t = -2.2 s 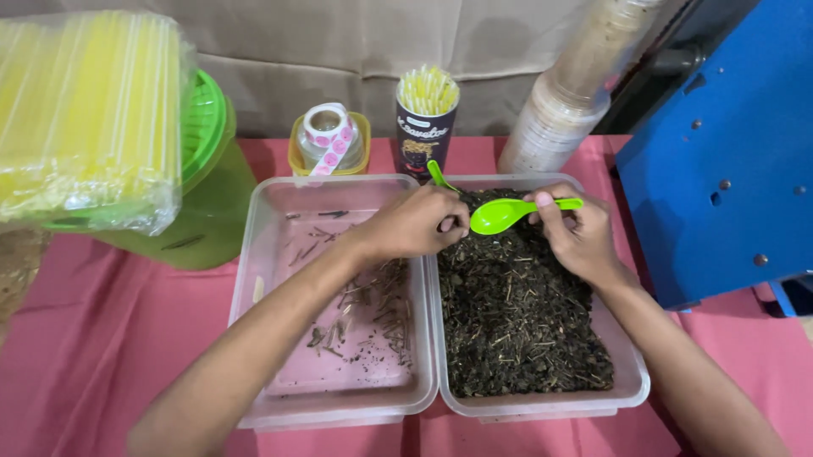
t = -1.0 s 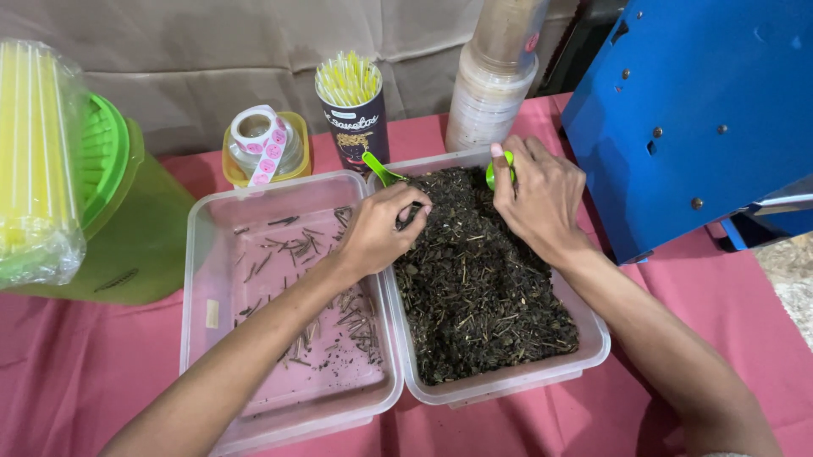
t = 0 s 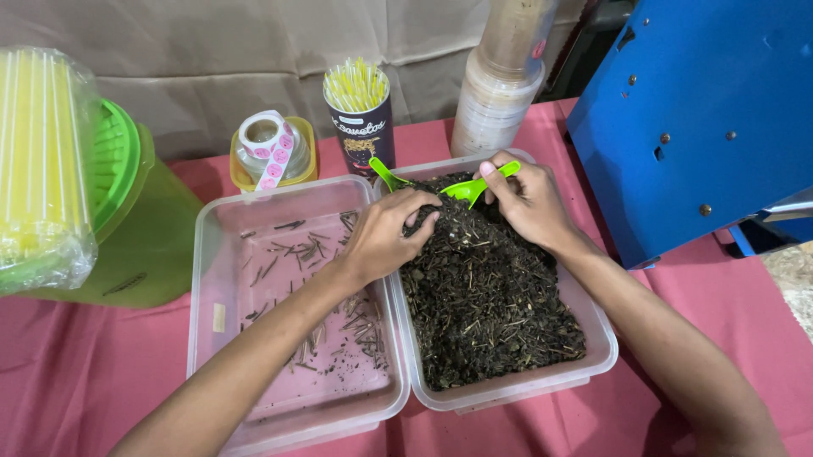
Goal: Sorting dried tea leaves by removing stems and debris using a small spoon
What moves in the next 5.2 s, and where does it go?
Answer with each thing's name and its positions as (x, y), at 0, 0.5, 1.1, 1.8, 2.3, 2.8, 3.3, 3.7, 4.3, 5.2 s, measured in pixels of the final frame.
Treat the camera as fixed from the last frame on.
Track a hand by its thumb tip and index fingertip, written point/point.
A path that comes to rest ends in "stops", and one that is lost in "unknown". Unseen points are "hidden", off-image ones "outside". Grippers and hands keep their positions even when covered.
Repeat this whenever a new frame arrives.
left hand: (436, 221)/(445, 211) (432, 214)/(441, 208) (432, 209)/(441, 195) (437, 216)/(438, 213) (435, 222)/(443, 214) (434, 218)/(456, 204) (436, 217)/(446, 216) (437, 215)/(441, 216) (446, 227)/(457, 212) (444, 227)/(455, 219)
right hand: (486, 163)/(483, 186) (497, 159)/(484, 176) (510, 149)/(494, 166) (504, 155)/(489, 170) (501, 157)/(487, 173) (495, 161)/(483, 175) (495, 163)/(481, 177) (489, 169)/(478, 185) stops

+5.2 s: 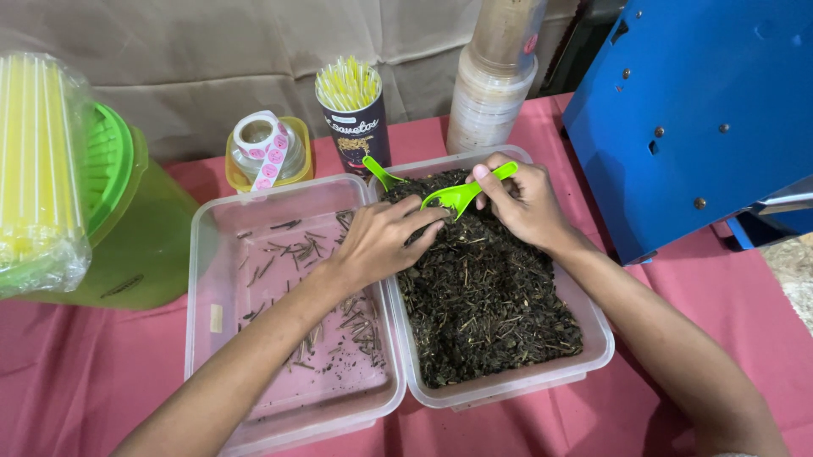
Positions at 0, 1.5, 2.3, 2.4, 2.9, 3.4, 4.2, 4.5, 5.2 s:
left hand: (438, 225)/(449, 216) (433, 227)/(436, 226) (428, 220)/(429, 217) (428, 223)/(430, 221) (440, 234)/(450, 220) (445, 235)/(457, 208) (437, 229)/(441, 221) (438, 230)/(447, 212) (431, 231)/(436, 221)
right hand: (478, 167)/(472, 187) (490, 156)/(477, 171) stops

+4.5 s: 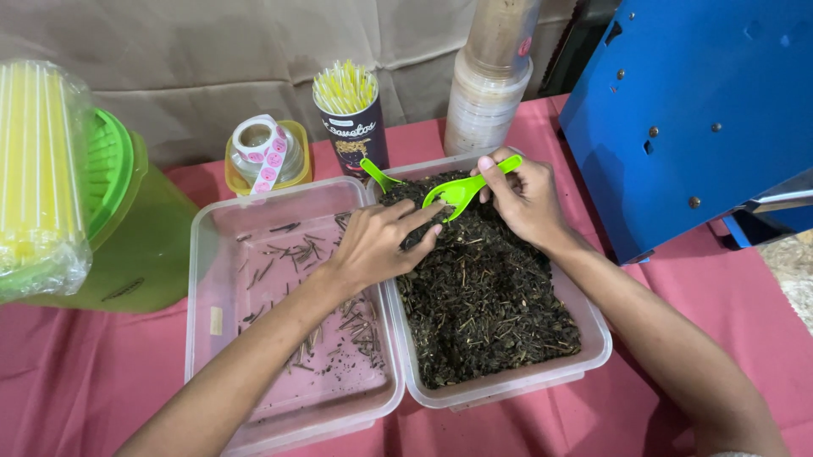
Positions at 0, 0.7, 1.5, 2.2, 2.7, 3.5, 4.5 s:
left hand: (435, 231)/(444, 213) (429, 232)/(433, 222) (433, 236)/(446, 223) (429, 225)/(430, 221) (430, 229)/(439, 223) (421, 231)/(446, 214) (413, 213)/(429, 214)

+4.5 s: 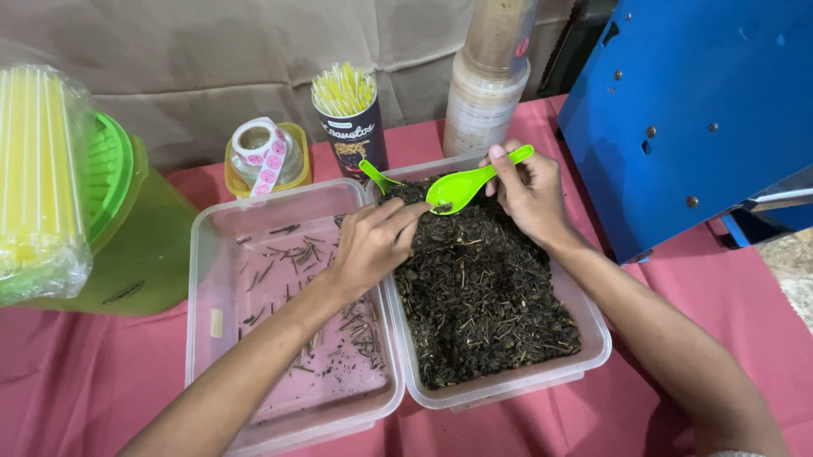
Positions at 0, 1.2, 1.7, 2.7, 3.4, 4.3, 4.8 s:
small green plastic spoon: (476, 178) (460, 199) (474, 166) (469, 187) (467, 192) stops
left hand: (412, 215)/(428, 215) (349, 254)/(350, 252) (433, 226)/(434, 229) (429, 222)/(433, 218) (426, 218)/(445, 206) (431, 219)/(439, 205) (433, 222)/(448, 211)
right hand: (496, 150)/(481, 166) (468, 185)/(466, 198) (482, 156)/(483, 166) (475, 160)/(479, 185) (472, 170)/(468, 190) (478, 163)/(474, 184) (468, 172)/(471, 197)

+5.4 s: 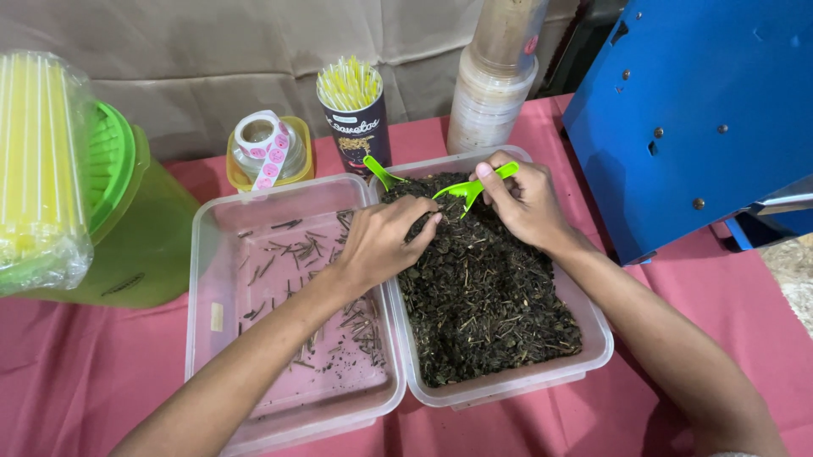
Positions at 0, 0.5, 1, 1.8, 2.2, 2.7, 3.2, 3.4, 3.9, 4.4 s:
small green plastic spoon: (474, 188) (473, 190) (471, 192) (471, 192) (483, 178) (483, 172) (483, 173) (473, 170) (499, 199) (481, 201)
left hand: (435, 218)/(440, 213) (427, 227)/(452, 209) (438, 224)/(458, 205) (441, 223)/(447, 219) (439, 225)/(447, 202) (418, 220)/(421, 214) (417, 213)/(423, 206) (415, 215)/(419, 214) (410, 219)/(408, 225) (435, 232)/(432, 229)
right hand: (479, 164)/(478, 186) (479, 164)/(478, 188) (474, 171)/(476, 197) (473, 169)/(475, 194) (498, 156)/(483, 169) (496, 153)/(486, 165) (504, 149)/(487, 163) (481, 164)/(478, 171) (508, 158)/(513, 184) (485, 167)/(487, 188)

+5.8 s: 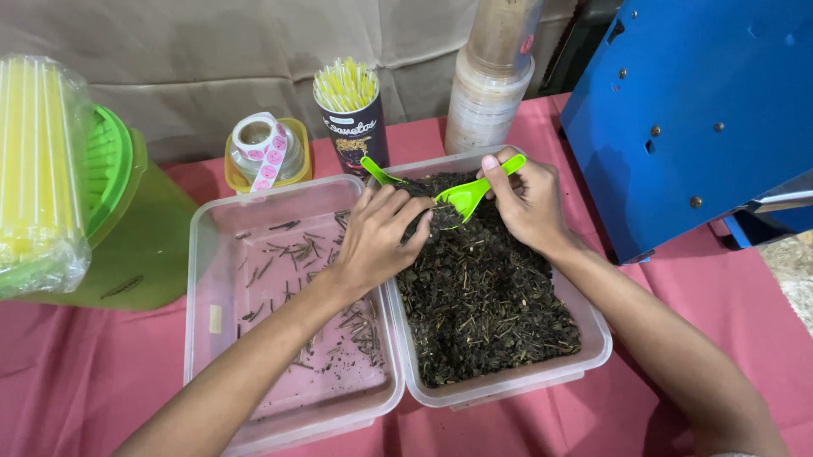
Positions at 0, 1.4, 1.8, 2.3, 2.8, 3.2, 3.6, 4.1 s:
left hand: (428, 211)/(433, 206) (448, 245)/(441, 249) (441, 241)/(426, 253) (434, 233)/(445, 230) (435, 228)/(440, 222) (438, 221)/(456, 204) (427, 217)/(448, 211) (431, 222)/(450, 217)
right hand: (489, 159)/(481, 177) (487, 157)/(481, 178) (487, 157)/(479, 177) (487, 157)/(479, 176) (478, 165)/(475, 186) stops

